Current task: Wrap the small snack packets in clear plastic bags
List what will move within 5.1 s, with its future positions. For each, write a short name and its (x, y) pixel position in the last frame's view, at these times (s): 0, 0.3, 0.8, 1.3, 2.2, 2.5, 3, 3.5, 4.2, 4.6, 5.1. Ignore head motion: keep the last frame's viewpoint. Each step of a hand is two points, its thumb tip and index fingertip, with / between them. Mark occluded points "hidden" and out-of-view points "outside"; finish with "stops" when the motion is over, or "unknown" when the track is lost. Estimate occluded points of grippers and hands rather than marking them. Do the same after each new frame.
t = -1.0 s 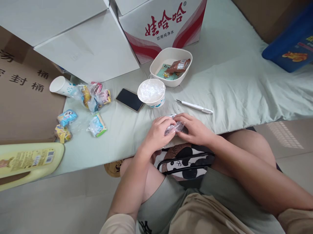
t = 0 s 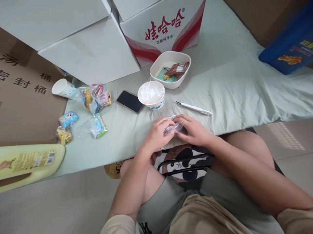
left hand: (173, 130)/(175, 127) (173, 130)/(175, 127) (173, 130)/(175, 128) (173, 131)/(176, 128) (173, 131)/(176, 128) (173, 130)/(176, 128) (173, 130)/(176, 128) (173, 131)/(176, 128) (171, 128)/(173, 125) (166, 124)/(166, 120) (154, 118)/(154, 114)
right hand: (176, 133)/(171, 125) (175, 133)/(171, 125) (176, 133)/(171, 125) (176, 133)/(171, 125) (176, 133)/(171, 125) (176, 133)/(172, 125) (176, 133)/(172, 125) (176, 134)/(172, 125) (175, 132)/(171, 125) (187, 120)/(179, 112) (192, 118)/(187, 118)

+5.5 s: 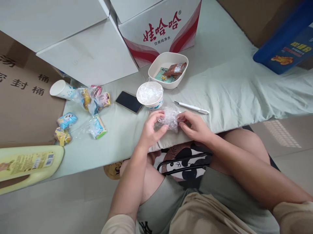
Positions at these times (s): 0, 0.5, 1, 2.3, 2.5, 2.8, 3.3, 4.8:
snack packet in clear plastic wrap: (170, 120) (169, 119) (164, 113) (151, 114) (151, 114) (151, 114) hidden (165, 122)
white utility knife: (192, 107) (191, 108) (182, 112) (178, 121) (177, 121) (179, 120) (186, 114) (187, 116)
left hand: (168, 126)/(164, 116) (164, 121)/(157, 110) (161, 120)/(161, 117) (149, 113)/(139, 112) stops
right hand: (181, 124)/(177, 120) (193, 110)/(192, 104) (184, 114)/(182, 121) (179, 122)/(180, 131) (179, 123)/(180, 130) (180, 122)/(180, 127) (186, 115)/(186, 115) (187, 117)/(186, 115)

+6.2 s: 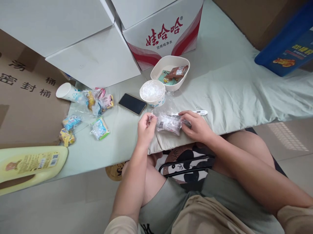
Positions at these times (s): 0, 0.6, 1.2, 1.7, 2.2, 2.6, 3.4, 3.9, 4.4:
left hand: (156, 117)/(155, 120) (158, 119)/(158, 122) (164, 124)/(164, 126) stops

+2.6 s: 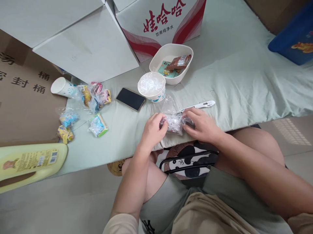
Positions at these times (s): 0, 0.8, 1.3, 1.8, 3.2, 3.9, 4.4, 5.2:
left hand: (165, 122)/(166, 123) (165, 122)/(166, 123) (165, 122)/(166, 123) (165, 121)/(166, 123) (152, 116)/(151, 112) (162, 124)/(159, 120) (150, 120)/(150, 116) (152, 121)/(151, 117)
right hand: (183, 125)/(182, 122) (184, 124)/(183, 122) (184, 124)/(182, 122) (184, 124)/(182, 122) (185, 129)/(176, 121) (196, 120)/(197, 120) (192, 125)/(192, 125) (204, 115)/(203, 113)

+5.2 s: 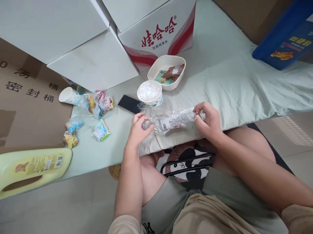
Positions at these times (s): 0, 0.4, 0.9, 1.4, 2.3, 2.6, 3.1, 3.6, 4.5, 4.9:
snack packet in clear plastic wrap: (172, 122) (172, 122) (168, 121) (169, 123) (169, 126) (169, 126) (169, 126) (170, 125) (170, 121) (166, 125)
left hand: (151, 125)/(150, 120) (151, 125)/(149, 125) (140, 119)/(139, 123) (142, 118)/(140, 122) (157, 126)/(157, 127) (157, 127)/(157, 128) (157, 127)/(157, 128) (158, 127)/(159, 129) (143, 117)/(141, 119) (139, 117)/(138, 118)
right hand: (197, 117)/(196, 115) (195, 117)/(195, 118) (193, 120)/(192, 119) (192, 122)/(192, 121) (186, 128)/(183, 128) (185, 127)/(183, 128) (184, 128)/(182, 128) (185, 129)/(181, 130) (194, 119)/(193, 119) (189, 117)/(188, 119)

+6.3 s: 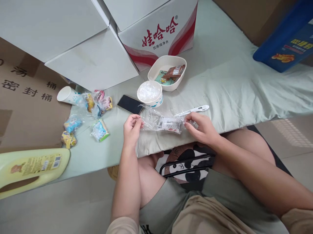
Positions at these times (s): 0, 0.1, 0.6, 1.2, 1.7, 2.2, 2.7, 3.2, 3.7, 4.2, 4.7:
snack packet in clear plastic wrap: (169, 125) (169, 125) (168, 126) (168, 126) (164, 129) (162, 130) (162, 130) (164, 135) (163, 136) (164, 135) (171, 121)
left hand: (142, 119)/(140, 118) (142, 119)/(140, 118) (154, 126)/(155, 123) (155, 126)/(156, 123) (136, 118)/(136, 119) (140, 120)/(140, 121) (148, 122)/(146, 116) (152, 122)/(146, 117) (153, 124)/(147, 118) (155, 120)/(149, 116) (140, 117)/(132, 114)
right hand: (186, 124)/(186, 126) (185, 124)/(186, 126) (181, 130)/(180, 131) (181, 129)/(180, 131) (190, 115)/(188, 117) (184, 118)/(186, 117) (185, 121)/(179, 117) (183, 137)/(173, 120) (171, 131)/(169, 107) (167, 139)/(163, 115) (172, 128)/(174, 107)

